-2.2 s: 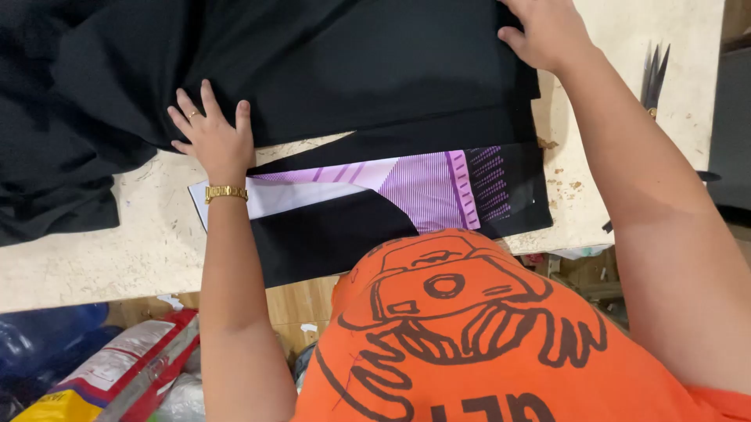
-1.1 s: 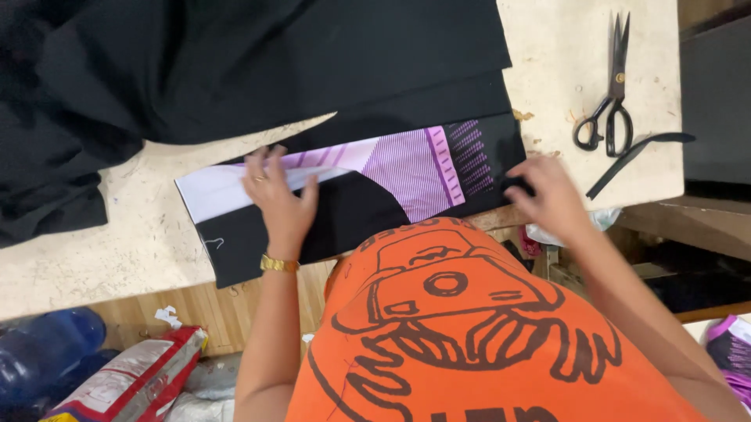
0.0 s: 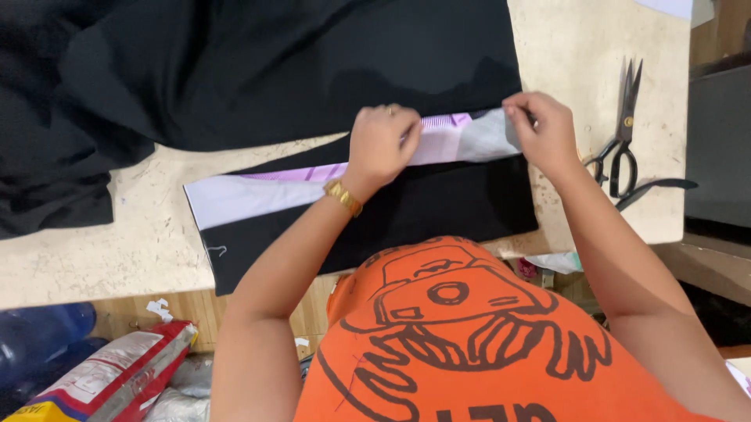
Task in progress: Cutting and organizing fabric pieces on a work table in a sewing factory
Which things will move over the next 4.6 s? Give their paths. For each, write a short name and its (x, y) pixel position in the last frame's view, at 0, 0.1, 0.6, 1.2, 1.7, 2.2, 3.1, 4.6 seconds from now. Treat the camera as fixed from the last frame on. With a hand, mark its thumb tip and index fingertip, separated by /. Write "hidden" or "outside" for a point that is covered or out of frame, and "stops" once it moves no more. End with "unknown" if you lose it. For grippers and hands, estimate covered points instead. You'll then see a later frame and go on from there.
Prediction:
white and purple sleeve panel: (370, 170) (374, 155) (380, 155) (386, 151) (380, 156) stops
black tailor scissors: (624, 135) (624, 135) (624, 135) (624, 135) (630, 141) (631, 138) (586, 87) (599, 92)
left hand: (421, 125)/(416, 128) (418, 93)/(413, 97) (411, 55)/(404, 64) (398, 84)/(395, 57) (390, 193)/(378, 169) (440, 188)/(425, 158) (474, 149)/(447, 107) (478, 147)/(450, 105)
right hand: (509, 107)/(504, 104) (505, 88)/(500, 86) (493, 64)/(497, 58) (600, 104)/(607, 93) (589, 178)/(631, 171) (611, 180)/(634, 195) (602, 105)/(624, 105) (623, 108)/(645, 106)

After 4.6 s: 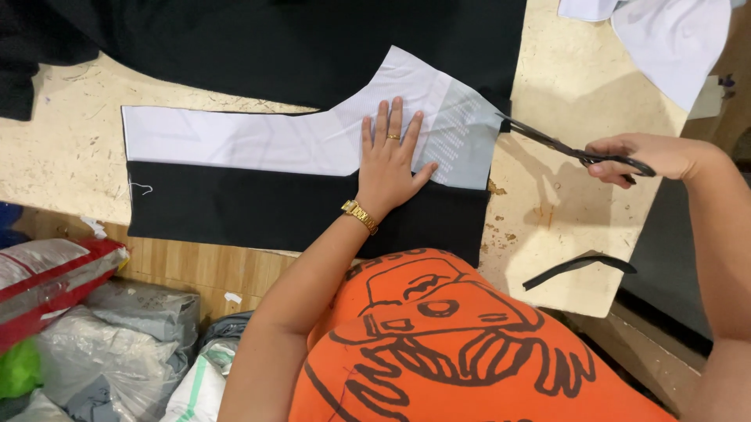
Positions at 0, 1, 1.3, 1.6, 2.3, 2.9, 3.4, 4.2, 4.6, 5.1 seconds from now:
black tailor scissors: (569, 150) (559, 118) (587, 144) (602, 136) (569, 128) (574, 130) (531, 116) (504, 101) (489, 91) (470, 78)
left hand: (437, 165)/(421, 112) (436, 165)/(420, 112) (438, 168)/(420, 112) (458, 161)/(444, 104) (476, 170)/(472, 112) stops
right hand: (586, 174)/(607, 179) (573, 139)/(600, 145) (604, 166)/(630, 172) (620, 162)/(638, 174) (584, 151)/(613, 155) (592, 152)/(622, 156) (542, 139)/(560, 146) (506, 127)/(532, 132) (498, 119)/(521, 124) (470, 106)/(513, 106)

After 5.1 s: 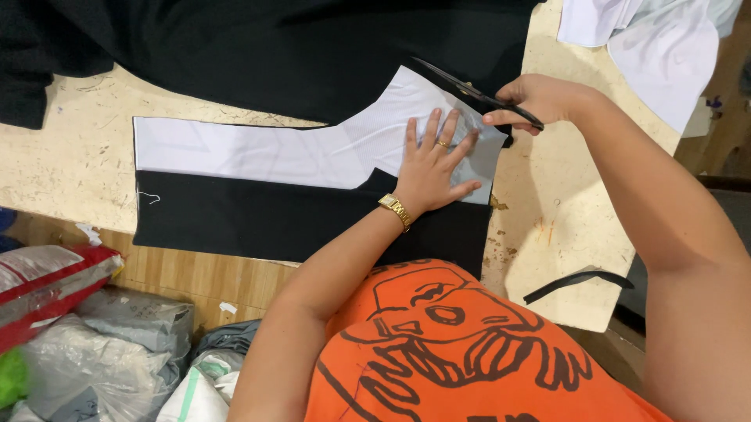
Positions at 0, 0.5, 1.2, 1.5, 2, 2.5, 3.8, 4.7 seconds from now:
black tailor scissors: (481, 96) (475, 99) (331, 197) (270, 183) (270, 156) (271, 151) (320, 128) (343, 125)
left hand: (483, 185)/(478, 131) (483, 187)/(476, 128) (297, 91)/(303, 64) (281, 79)/(289, 54) (280, 85)/(284, 57) (279, 88)/(283, 58) (277, 93)/(281, 58) (276, 97)/(278, 63)
right hand: (479, 122)/(520, 123) (472, 125)/(518, 133) (331, 220)/(320, 237) (273, 196)/(251, 216) (263, 160)/(241, 177) (260, 151)/(245, 173) (313, 125)/(296, 157) (336, 123)/(331, 156)

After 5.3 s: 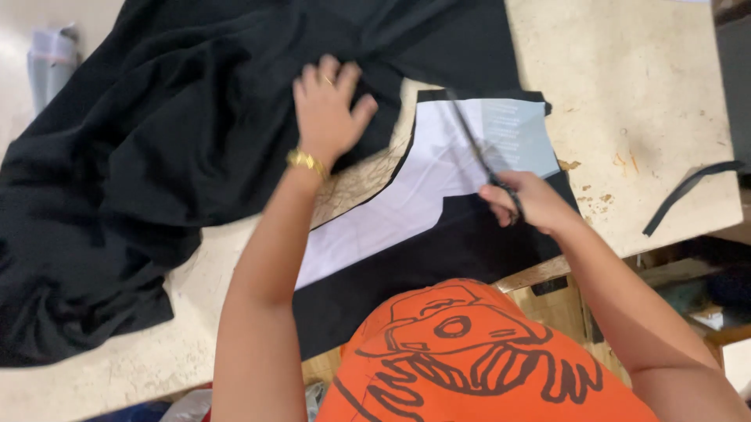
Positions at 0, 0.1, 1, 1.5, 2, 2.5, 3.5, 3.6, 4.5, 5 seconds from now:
large black fabric sheet: (223, 141) (210, 121) (188, 151) stops
white and purple sleeve panel: (411, 193) (411, 193) (411, 193) (411, 193) (411, 193) (411, 193) (411, 193) (411, 193) (390, 225) (396, 209)
black tailor scissors: (483, 164) (522, 152) (595, 176) (567, 166) (563, 162) (563, 162) (624, 101) stops
left hand: (373, 102)/(354, 70) (352, 56)/(326, 24) (497, 174)/(492, 122) (495, 174)/(491, 125) (494, 174)/(491, 123) (493, 172)/(488, 122) (449, 212)/(425, 166) (390, 244)/(361, 211) (358, 302)/(311, 290) (369, 299)/(327, 275)
right hand: (478, 190)/(497, 205) (510, 173)/(515, 181) (602, 202)/(610, 227) (571, 189)/(582, 208) (566, 185)/(586, 202) (563, 186)/(587, 206) (609, 129)/(622, 135) (564, 124)/(567, 100) (502, 253)/(502, 241) (518, 258)/(511, 224)

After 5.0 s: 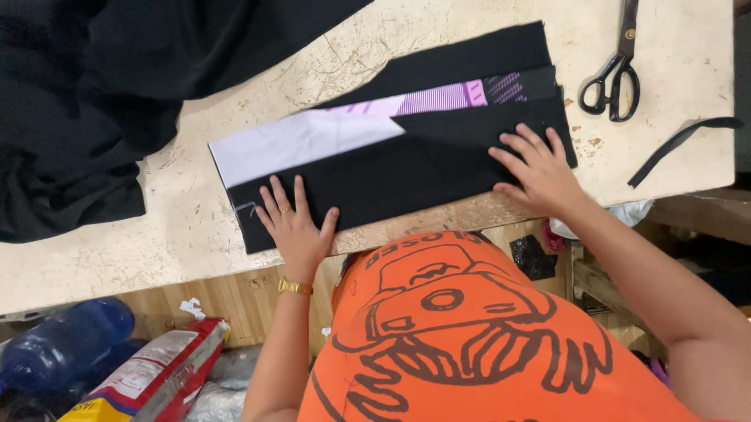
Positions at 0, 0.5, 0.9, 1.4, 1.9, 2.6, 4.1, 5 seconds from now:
white and purple sleeve panel: (375, 120) (374, 98) (377, 98) (378, 101) (378, 101) (377, 103) (353, 88) (353, 88)
black fabric panel: (405, 173) (404, 154) (406, 157) (398, 157) stops
large purple patterned jersey panel: hidden hidden hidden hidden outside hidden hidden (507, 200)
left hand: (337, 210)/(298, 178) (251, 127)/(245, 100) (251, 120)/(253, 113) (275, 133)/(250, 110) (291, 124)/(267, 101) (344, 155)/(311, 128) (331, 81)/(282, 40) (344, 138)/(375, 145)
right hand: (493, 185)/(491, 150) (515, 42)/(514, 16) (509, 40)/(501, 39) outside outside (479, 101)/(480, 94) unknown

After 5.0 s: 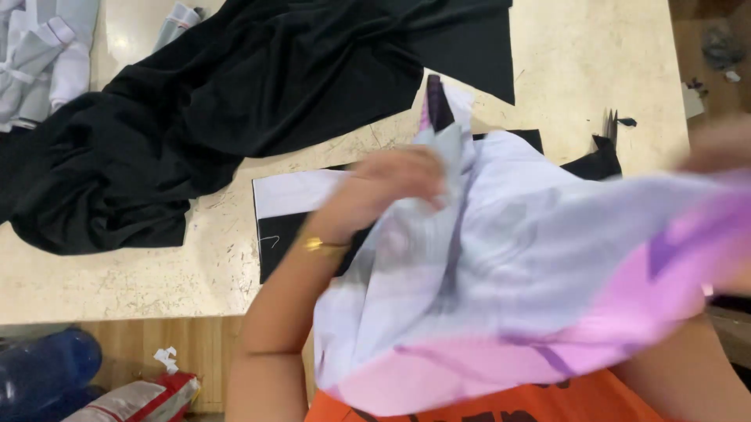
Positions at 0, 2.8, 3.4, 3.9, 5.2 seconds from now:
large purple patterned jersey panel: (516, 275) hidden (413, 228) stops

